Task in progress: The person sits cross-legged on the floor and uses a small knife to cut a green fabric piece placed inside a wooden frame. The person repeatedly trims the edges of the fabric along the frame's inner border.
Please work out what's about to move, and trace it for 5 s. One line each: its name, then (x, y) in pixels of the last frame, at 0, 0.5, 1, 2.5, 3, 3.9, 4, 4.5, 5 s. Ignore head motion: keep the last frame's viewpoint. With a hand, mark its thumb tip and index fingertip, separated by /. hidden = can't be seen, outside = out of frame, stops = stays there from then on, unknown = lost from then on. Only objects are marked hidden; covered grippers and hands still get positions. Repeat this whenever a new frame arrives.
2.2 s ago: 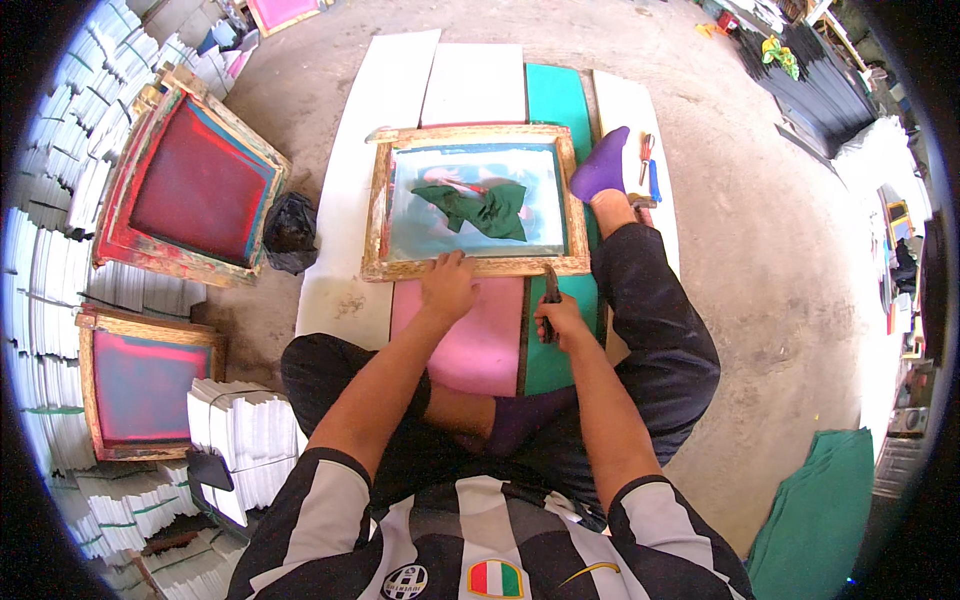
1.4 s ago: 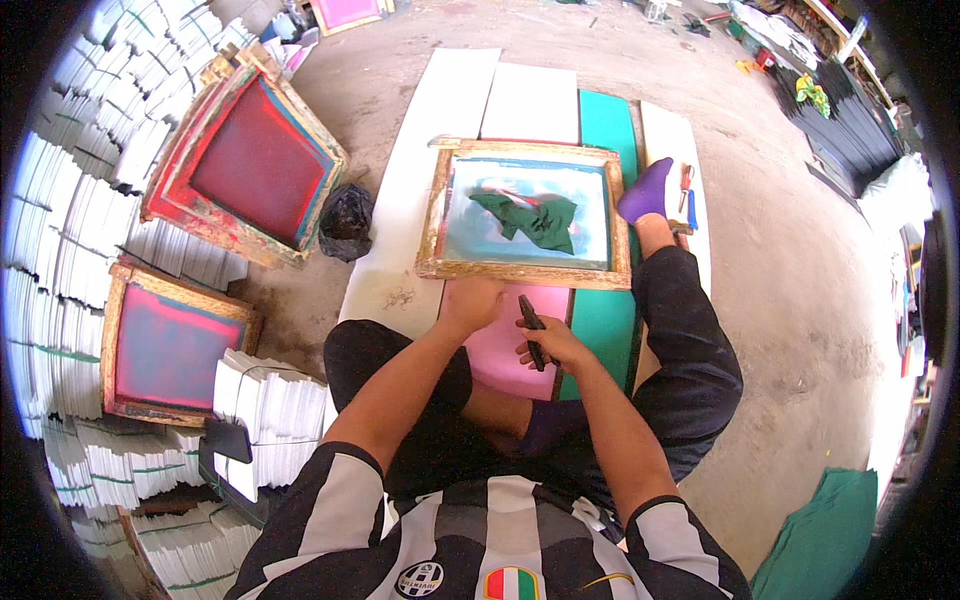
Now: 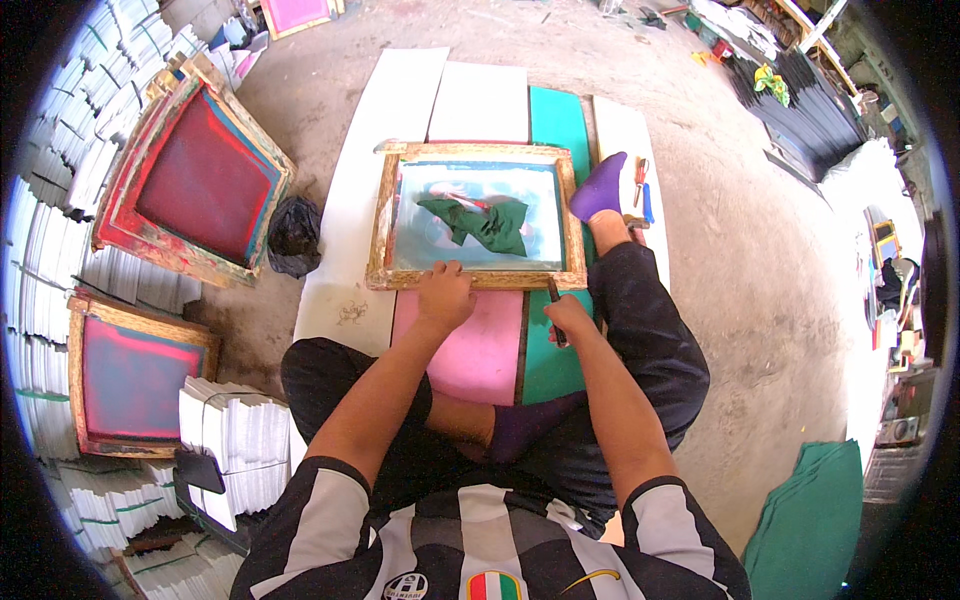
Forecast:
dark metal pliers: (557, 307) (556, 311) (515, 330) (551, 313) (552, 310) (531, 322) (521, 325) (485, 334) (545, 311)
left hand: (469, 295)/(463, 284) (475, 296)/(470, 284) (499, 303)/(500, 291) (422, 291)/(412, 282) (457, 294)/(449, 284) (495, 300)/(491, 288) (501, 300)/(501, 291) (433, 306)/(430, 307) (345, 308)/(342, 304)
right hand: (550, 310)/(550, 318) (546, 319)/(547, 318) (509, 345)/(509, 339) (540, 310)/(544, 318) (541, 312)/(546, 317) (521, 334)/(523, 327) (509, 338)/(511, 331) (476, 336)/(475, 333) (533, 308)/(539, 315)

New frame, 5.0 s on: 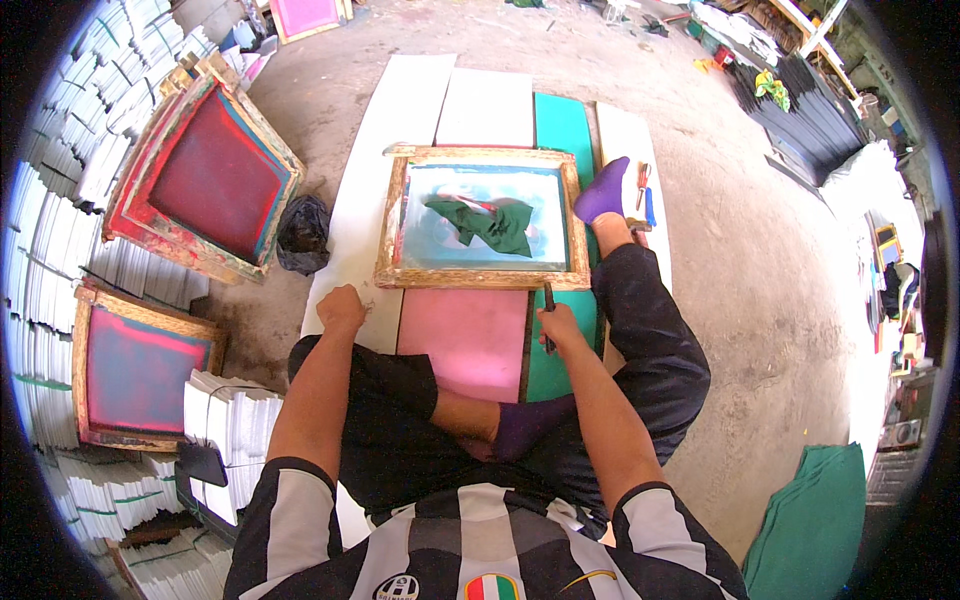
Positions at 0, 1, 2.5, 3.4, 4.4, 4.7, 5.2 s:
dark metal pliers: (549, 312) (548, 313) (537, 319) (549, 310) (503, 327) (459, 337) (482, 333)
left hand: (352, 306)/(350, 303) (453, 300)/(442, 298) (358, 311)/(342, 308) (419, 300)/(406, 298) (484, 303)/(486, 291) (430, 310)/(426, 310) (357, 310)/(348, 308)
right hand: (538, 309)/(544, 316) (543, 316)/(544, 317) (527, 326)/(525, 319) (540, 313)/(541, 314) (499, 345)/(489, 329) (451, 349)/(443, 335) (472, 334)/(471, 326)

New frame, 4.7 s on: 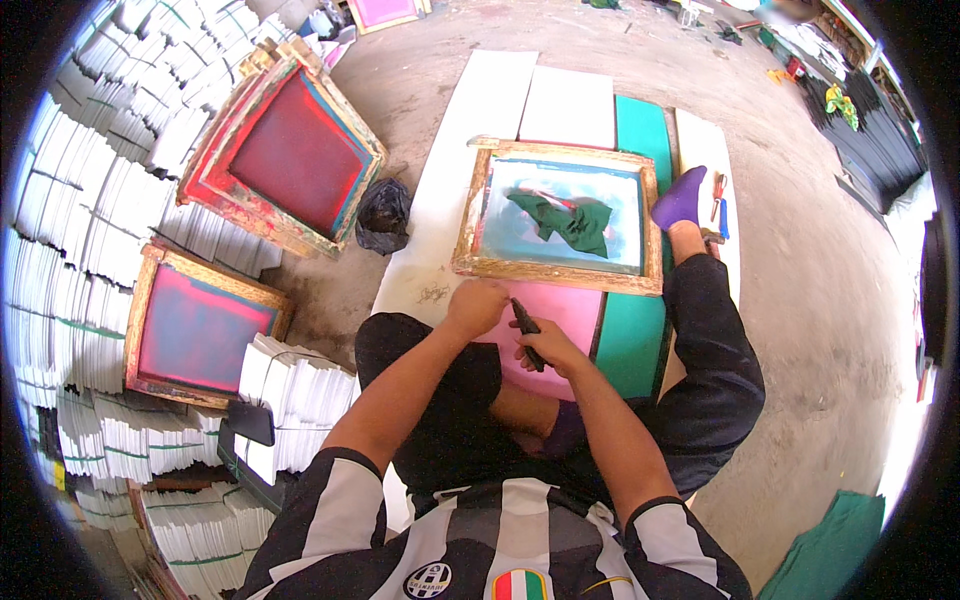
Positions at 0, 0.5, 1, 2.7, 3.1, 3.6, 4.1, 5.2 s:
dark metal pliers: (528, 330) (551, 329) (624, 313) (627, 309) (626, 309) (631, 306) (631, 310) (637, 311)
left hand: (504, 300)/(499, 300) (430, 294)/(420, 291) (500, 285)/(487, 281) (543, 306)/(533, 303) (542, 310)/(532, 306) (543, 311)/(534, 310) stops
right hand: (519, 340)/(513, 327) (541, 328)/(541, 321) (614, 309)/(617, 312) (617, 306)/(621, 308) (617, 305)/(623, 312) (627, 311)/(635, 310) (626, 314)/(631, 316) (638, 315)/(638, 314)

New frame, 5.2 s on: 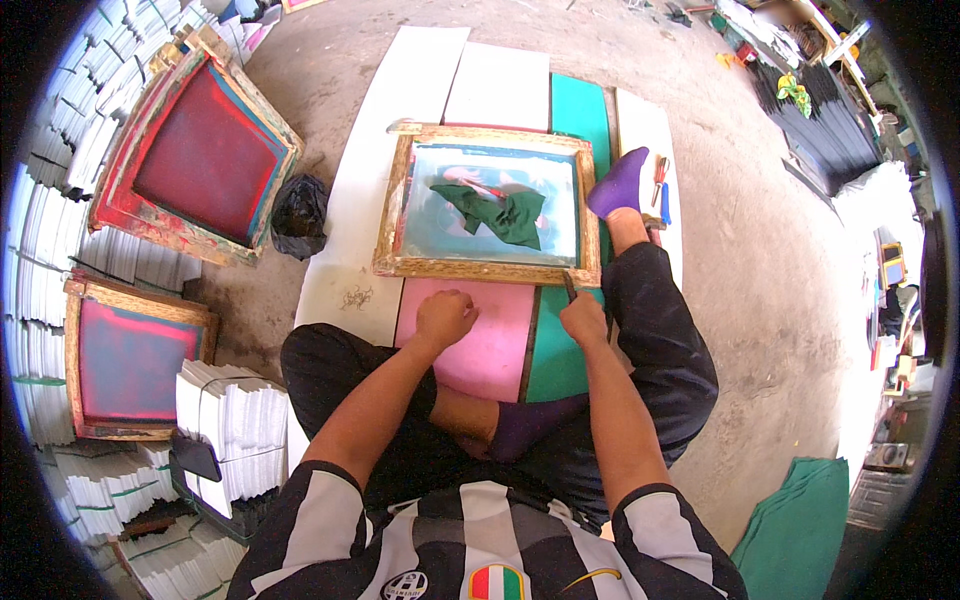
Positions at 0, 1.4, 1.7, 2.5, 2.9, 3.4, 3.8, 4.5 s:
dark metal pliers: (574, 300) (484, 324) (545, 303) (566, 298) (565, 299) (562, 299) (559, 302) (469, 325)
left hand: (475, 312)/(465, 311) (367, 293)/(361, 289) (361, 305)/(350, 296) (478, 301)/(473, 286) (485, 304)/(479, 288) (488, 300)/(483, 285) (488, 300)/(485, 284) (444, 299)/(447, 291)
right hand: (575, 304)/(576, 303) (471, 328)/(475, 325) (534, 302)/(538, 305) (554, 297)/(559, 307) (554, 304)/(558, 302) (560, 306)/(562, 305) (549, 306)/(551, 304) (462, 340)/(460, 330)

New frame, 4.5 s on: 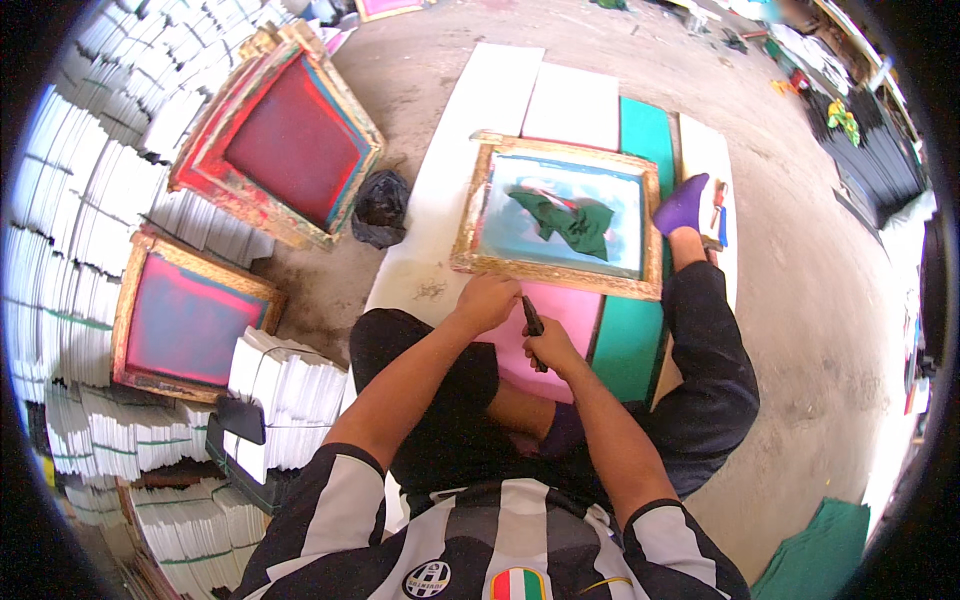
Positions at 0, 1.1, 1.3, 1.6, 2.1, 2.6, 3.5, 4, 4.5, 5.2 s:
dark metal pliers: (534, 327) (603, 318) (605, 318) (604, 316) (605, 317) (606, 319) (543, 335) (598, 321) (610, 317) (609, 318)
left hand: (514, 300)/(516, 293) (508, 289)/(501, 276) (533, 296)/(528, 281) (540, 300)/(534, 286) (546, 302)/(540, 288) (549, 298)/(548, 283) (482, 293)/(481, 291) (439, 292)/(432, 288) (526, 290)/(520, 279) (551, 303)/(547, 287)
right hand: (526, 340)/(525, 331) (594, 318)/(594, 319) (594, 316)/(595, 319) (594, 317)/(595, 318) (597, 325)/(598, 324) (592, 326)/(594, 320) (536, 338)/(531, 332) (586, 325)/(587, 322) (602, 319)/(605, 321) (602, 323)/(602, 321)

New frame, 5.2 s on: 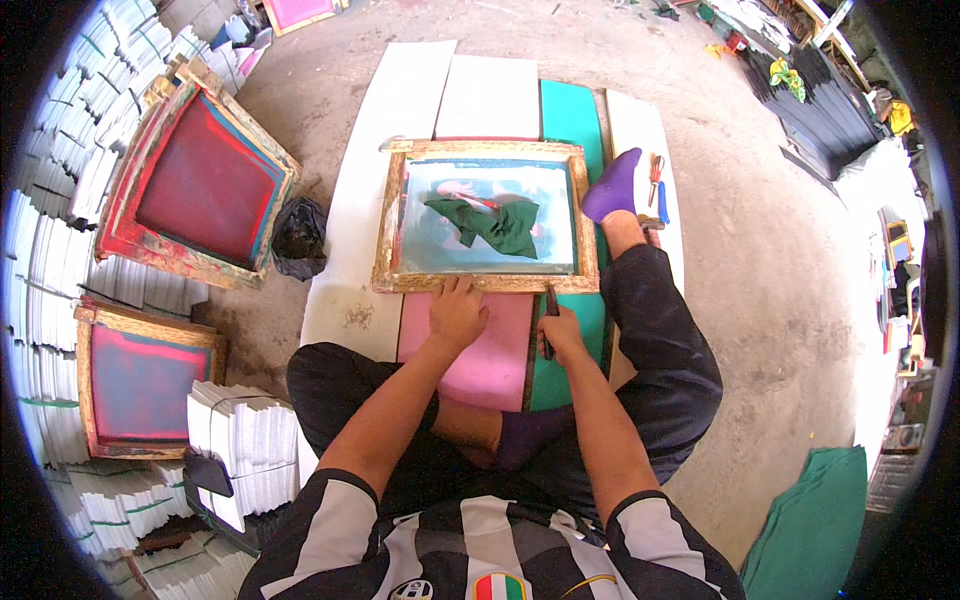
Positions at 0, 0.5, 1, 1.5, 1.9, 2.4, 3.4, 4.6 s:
dark metal pliers: (550, 315) (508, 335) (462, 341) (524, 331) (555, 313) (556, 306) (547, 317) (548, 325)
left hand: (485, 310)/(479, 293) (490, 310)/(489, 302) (394, 308)/(391, 308) (391, 308)/(376, 305) (456, 299)/(442, 299) (475, 304)/(462, 301) (482, 313)/(473, 308) (358, 317)/(355, 314)
right hand: (543, 321)/(543, 319) (500, 345)/(500, 342) (450, 338)/(449, 328) (511, 333)/(510, 330) (544, 314)/(548, 308) (552, 313)/(554, 309) (541, 322)/(545, 323) (535, 325)/(539, 328)

